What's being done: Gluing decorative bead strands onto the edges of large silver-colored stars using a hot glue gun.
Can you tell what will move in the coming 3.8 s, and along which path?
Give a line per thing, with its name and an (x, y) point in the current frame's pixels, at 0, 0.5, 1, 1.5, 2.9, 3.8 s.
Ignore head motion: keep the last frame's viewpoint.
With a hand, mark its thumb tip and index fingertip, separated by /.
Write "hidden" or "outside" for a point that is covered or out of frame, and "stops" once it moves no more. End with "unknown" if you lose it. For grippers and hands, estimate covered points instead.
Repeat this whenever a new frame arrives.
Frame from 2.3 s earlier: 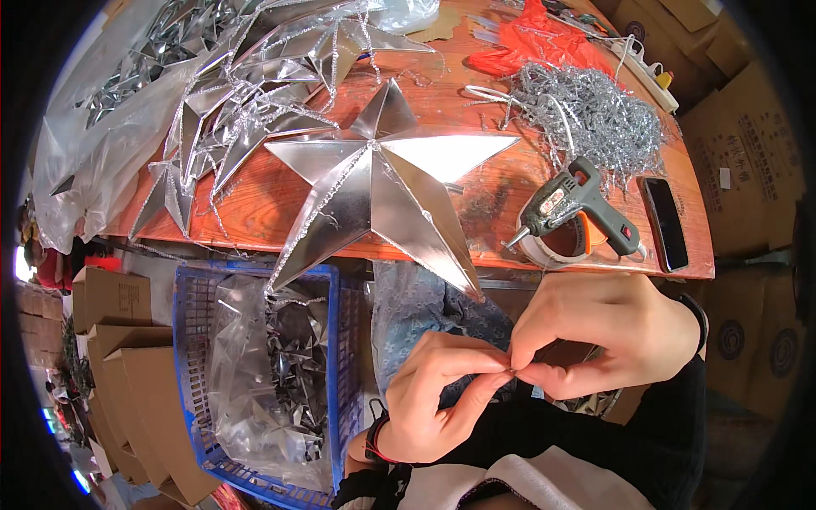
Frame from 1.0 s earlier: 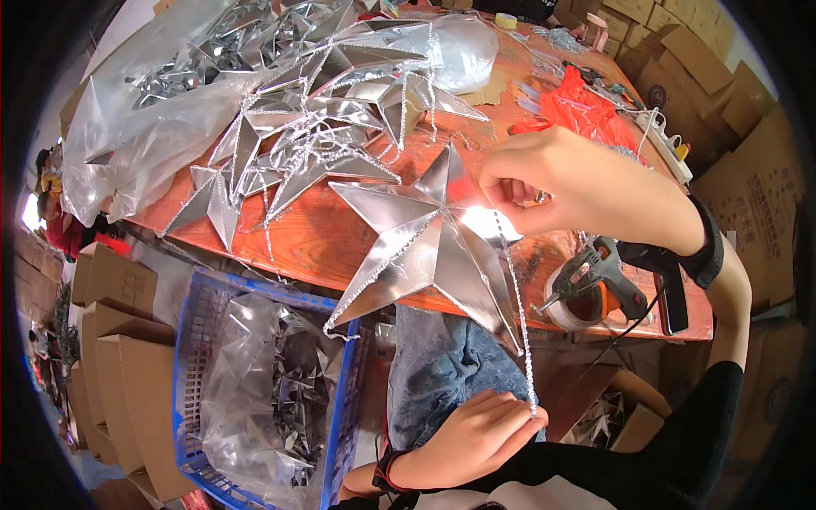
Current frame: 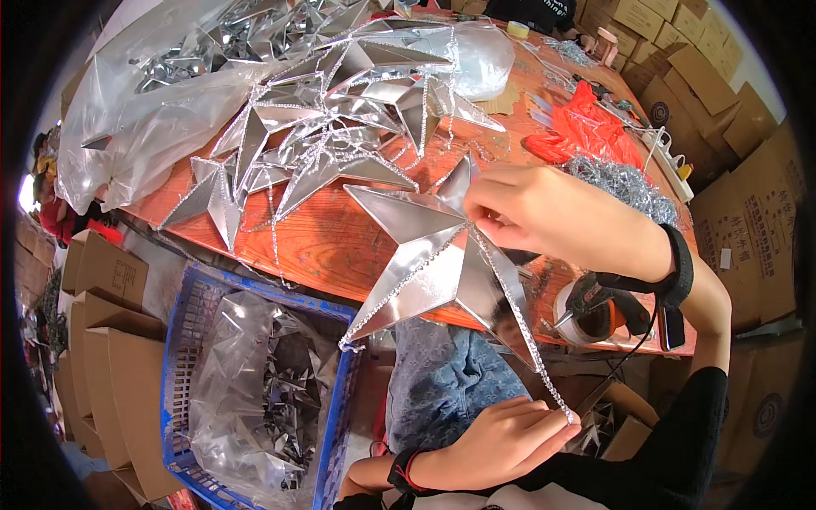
silver bead strand: (518, 319) (519, 318) (522, 318) (521, 319) (515, 311) (416, 276)
left hand: (564, 433)/(562, 424) (569, 434)/(557, 434) (570, 436)/(565, 430) (562, 432)/(560, 422) (535, 422)/(534, 416) (461, 375)/(456, 355)
right hand: (494, 227)/(496, 213) (508, 235)/(495, 222) (509, 243)/(489, 227) (508, 247)/(493, 229) (507, 247)/(495, 231) (600, 231)/(611, 230)

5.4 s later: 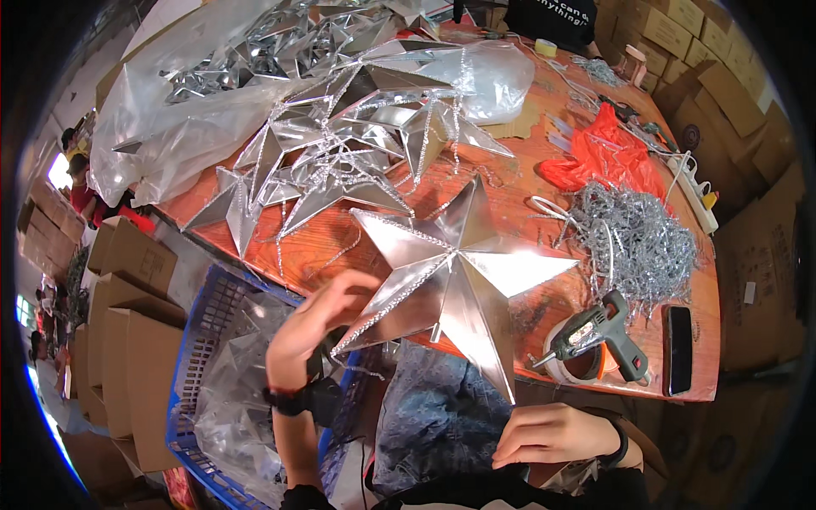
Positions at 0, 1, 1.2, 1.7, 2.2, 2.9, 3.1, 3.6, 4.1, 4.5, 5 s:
dark green hot glue gun: (595, 331) (595, 331) (595, 331) (595, 331) (595, 331) (595, 331) (595, 331) (642, 284) (587, 263) stops
left hand: (350, 279)/(377, 283) (461, 440)/(466, 417) (483, 445)/(488, 421) (493, 443)/(498, 432) (440, 416)/(444, 410) (380, 398)/(399, 417) (377, 401)/(395, 416) (454, 417)/(448, 411) (445, 409)/(436, 402) (445, 403)/(438, 394) (442, 397)/(443, 389)
right hand: (515, 463)/(504, 455) (498, 446)/(491, 438) (497, 443)/(504, 424) (502, 442)/(517, 414) (662, 363)/(648, 371) (644, 323)/(645, 320) (631, 334)/(637, 322) (659, 322)/(667, 297) (581, 305)/(584, 289) stops

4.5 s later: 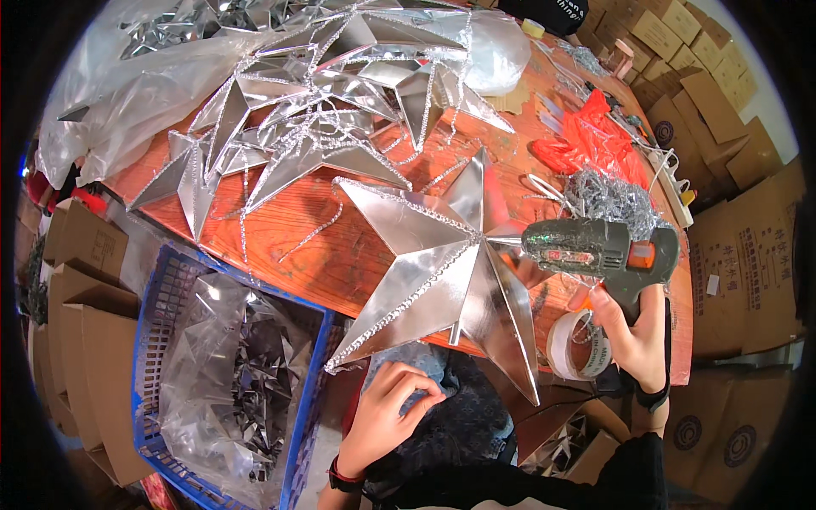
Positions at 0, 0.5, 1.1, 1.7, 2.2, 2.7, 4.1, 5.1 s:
dark green hot glue gun: (602, 255) (601, 256) (621, 311) (614, 316) (660, 344) (628, 393) (617, 393) (603, 326)
left hand: (438, 400)/(431, 392) (434, 393)/(435, 386) (441, 399)/(428, 393) (438, 397)/(444, 387) outside outside (396, 434)/(398, 429) (419, 392)/(430, 388)
right hand: (597, 294)/(595, 283) (594, 298)/(595, 279) (622, 345)/(621, 318) (611, 357)/(614, 314) (654, 381)/(664, 337) (620, 424)/(637, 374) (610, 421)/(626, 379) (632, 234)/(632, 226)

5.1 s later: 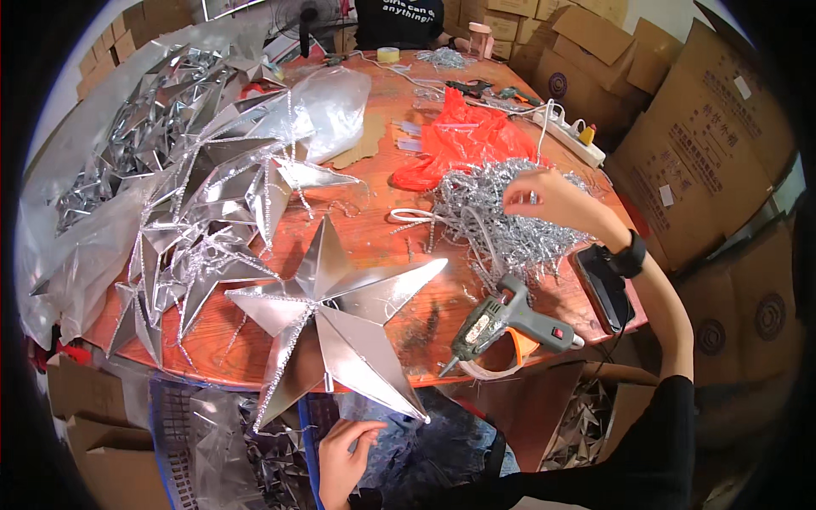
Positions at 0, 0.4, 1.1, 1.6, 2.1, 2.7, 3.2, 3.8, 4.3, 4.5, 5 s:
silver bead strand: hidden hidden (614, 70) (612, 235) (484, 504) (444, 489) (466, 472) (426, 456) (469, 453) (424, 429) (368, 392)
left hand: (374, 432)/(381, 426) (367, 432)/(373, 418) (373, 434)/(374, 415) (364, 401)/(358, 387) (345, 364)/(366, 354) (333, 488)/(344, 488) (466, 479)/(451, 466) (471, 476)/(458, 464) (460, 488)/(450, 486) (431, 498)/(427, 503) (438, 496)/(432, 493)
right hand: (511, 212)/(511, 204) (495, 215)/(496, 207) (653, 21)/(638, 8) (783, 202)/(773, 143) outside (510, 482)/(491, 496) (482, 470)/(464, 463) (491, 468)/(476, 462) (490, 436)/(481, 426) (426, 378)/(410, 370) (333, 310)/(334, 299)

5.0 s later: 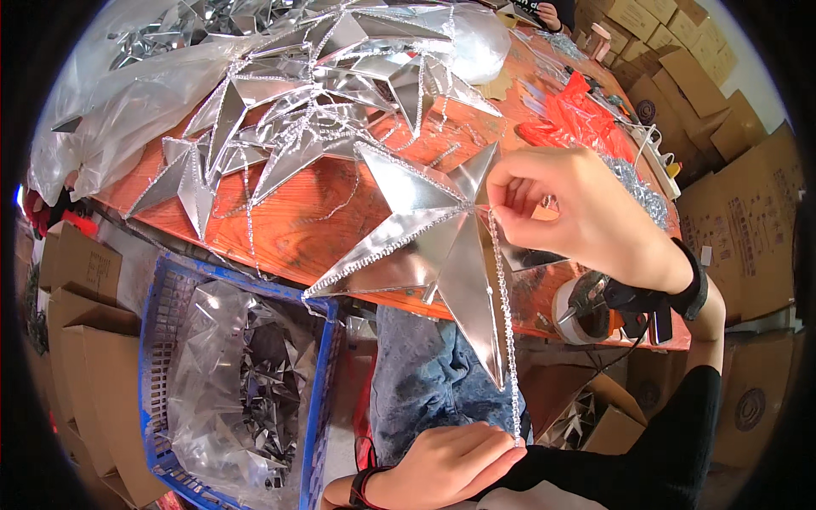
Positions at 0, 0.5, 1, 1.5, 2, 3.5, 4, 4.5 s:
silver bead strand: (507, 321) (504, 320) (503, 320) (503, 320) (505, 320) (489, 314) (394, 302) (394, 302)
left hand: (515, 453)/(512, 448) (521, 446)/(516, 440) (523, 441)/(510, 438) (525, 442)/(512, 436) (526, 445)/(517, 437) (485, 434)/(486, 435) (378, 353)/(374, 340) (423, 293)/(433, 300)
right hand: (511, 220)/(516, 209) (500, 217)/(498, 203) (496, 217)/(493, 203) (505, 219)/(504, 206) (508, 222)/(498, 211) (504, 222)/(494, 211) (622, 278)/(613, 245) (613, 311)/(621, 292)

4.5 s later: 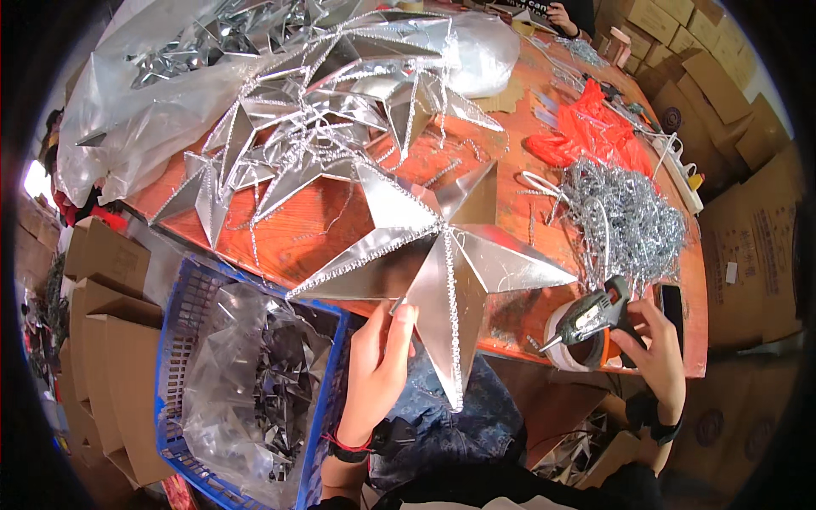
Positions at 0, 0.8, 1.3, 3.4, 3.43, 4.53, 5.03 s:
large silver star: (441, 238) (426, 322) (459, 277) (448, 262) (449, 262) (443, 256) (440, 258)
dark green hot glue gun: (595, 315) (644, 303) (649, 300) (601, 321) (603, 322) (624, 397) (619, 394)
left hand: (404, 310)/(418, 316) (333, 347)/(341, 374) (365, 283)/(373, 302) (343, 255)/(347, 277) (348, 259)/(346, 277) (344, 255)/(341, 272) (338, 254)/(337, 273)
right hand: (614, 336)/(625, 316) (655, 331)/(658, 302) (652, 333)/(659, 304) (601, 360)/(627, 283) (602, 360)/(629, 280) (620, 413)/(632, 388) (614, 408)/(628, 388)

